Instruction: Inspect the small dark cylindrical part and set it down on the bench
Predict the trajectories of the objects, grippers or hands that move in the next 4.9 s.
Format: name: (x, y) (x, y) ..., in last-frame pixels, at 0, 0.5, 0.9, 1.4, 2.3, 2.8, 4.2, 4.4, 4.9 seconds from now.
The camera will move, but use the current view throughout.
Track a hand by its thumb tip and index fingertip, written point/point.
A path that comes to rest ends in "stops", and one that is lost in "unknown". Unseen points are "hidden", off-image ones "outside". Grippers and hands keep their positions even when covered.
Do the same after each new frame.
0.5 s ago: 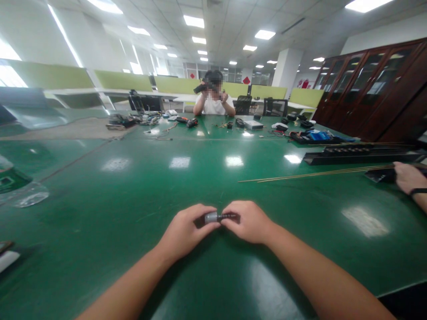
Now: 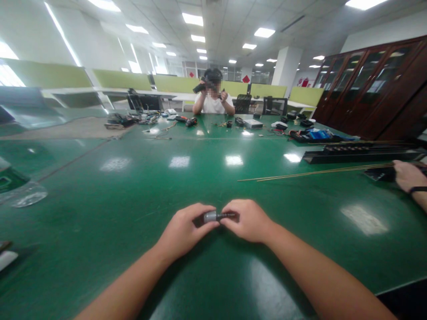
small dark sleeve: (225, 215) (225, 215) (225, 215) (226, 215) (228, 213) (232, 210) (223, 217) (224, 218) hidden
right hand: (223, 221)/(222, 218) (224, 221)/(222, 217) (223, 221)/(223, 218) (223, 221)/(224, 219) (225, 218)/(227, 215) (227, 216)/(228, 213) (221, 224)/(221, 221) (221, 225)/(221, 222) (218, 229)/(219, 225)

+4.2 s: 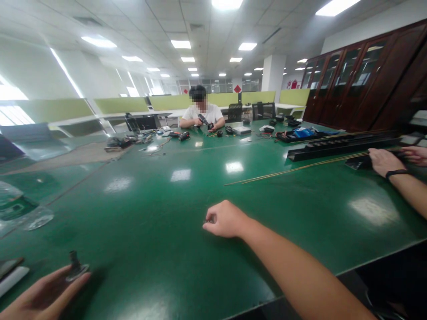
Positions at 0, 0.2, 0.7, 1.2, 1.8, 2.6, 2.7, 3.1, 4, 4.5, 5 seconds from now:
dark and silver cylindrical part with shaft: hidden hidden (25, 302) (25, 302) (25, 302) (25, 302) (25, 302) (129, 254) (196, 222) stops
right hand: (205, 226)/(206, 224) (205, 228)/(206, 225) (202, 231)/(205, 228) (204, 234)/(208, 231) (199, 238)/(206, 230) (203, 237)/(206, 230) (204, 237)/(205, 230) (204, 238)/(205, 228) (209, 231)/(213, 227) (208, 235)/(212, 231) (208, 237)/(212, 231)

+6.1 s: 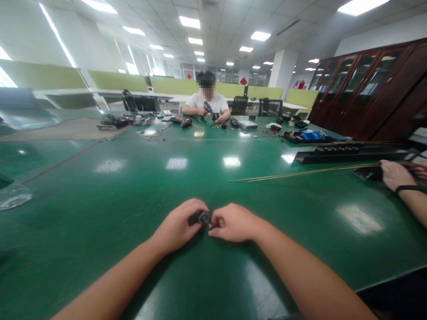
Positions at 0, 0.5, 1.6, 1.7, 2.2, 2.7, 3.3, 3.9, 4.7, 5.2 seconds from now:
dark and silver cylindrical part with shaft: (203, 218) (203, 217) (203, 220) (203, 220) (203, 220) (201, 218) (197, 215) (190, 208) (130, 205) (83, 241)
left hand: (200, 220)/(209, 216) (200, 220)/(208, 214) (209, 226)/(210, 217) (209, 226)/(210, 217) (208, 227)/(211, 219) (206, 226)/(208, 216) (202, 221)/(204, 212) (198, 214)/(196, 205) (152, 206)/(144, 197) unknown
right hand: (211, 236)/(214, 229) (218, 219)/(216, 218) (210, 225)/(211, 222) (210, 225)/(211, 221) (212, 226)/(212, 224) (212, 224)/(213, 221) (216, 218)/(216, 217) (218, 212)/(219, 210) stops

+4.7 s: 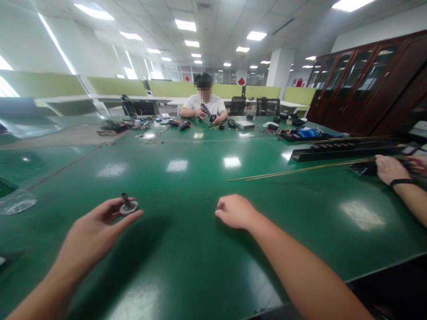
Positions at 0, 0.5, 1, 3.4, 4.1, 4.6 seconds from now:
dark and silver cylindrical part with shaft: (128, 206) (83, 241) outside hidden (203, 213) (205, 207)
right hand: (218, 212)/(218, 211) (217, 213)/(217, 211) (208, 222)/(208, 218) (203, 236)/(205, 228) (214, 218)/(215, 219) (213, 210)/(215, 219)

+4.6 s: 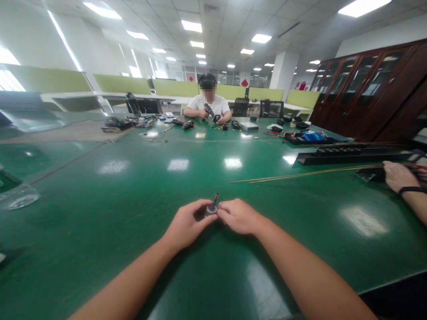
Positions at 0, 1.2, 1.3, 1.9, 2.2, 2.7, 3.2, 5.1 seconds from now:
dark and silver cylindrical part with shaft: (211, 209) (209, 211) (209, 211) (208, 210) (206, 208) (204, 206) (190, 197) outside
small dark sleeve: hidden (220, 210) (220, 210) (220, 209) (221, 208) (223, 205) (226, 202) hidden
left hand: (215, 216)/(216, 206) (213, 216)/(214, 208) (214, 216)/(214, 208) (212, 215)/(212, 207) (209, 214)/(210, 205) (208, 212)/(208, 203) (199, 201)/(193, 193) (154, 246)/(155, 226)
right hand: (218, 212)/(220, 221) (218, 216)/(215, 212) (218, 215)/(215, 212) (218, 214)/(216, 212) (219, 212)/(218, 210) (221, 209)/(220, 207) (225, 206)/(224, 204) (218, 218)/(217, 215)

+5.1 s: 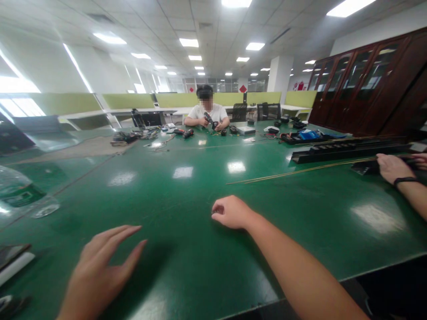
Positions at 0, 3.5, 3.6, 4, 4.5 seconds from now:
dark and silver cylindrical part with shaft: (9, 305) (126, 211) (138, 206) (205, 212) (200, 214)
left hand: (156, 241)/(156, 224) (135, 215)/(130, 204) (146, 212)/(142, 201) (208, 219)/(213, 210) (205, 218)/(209, 210)

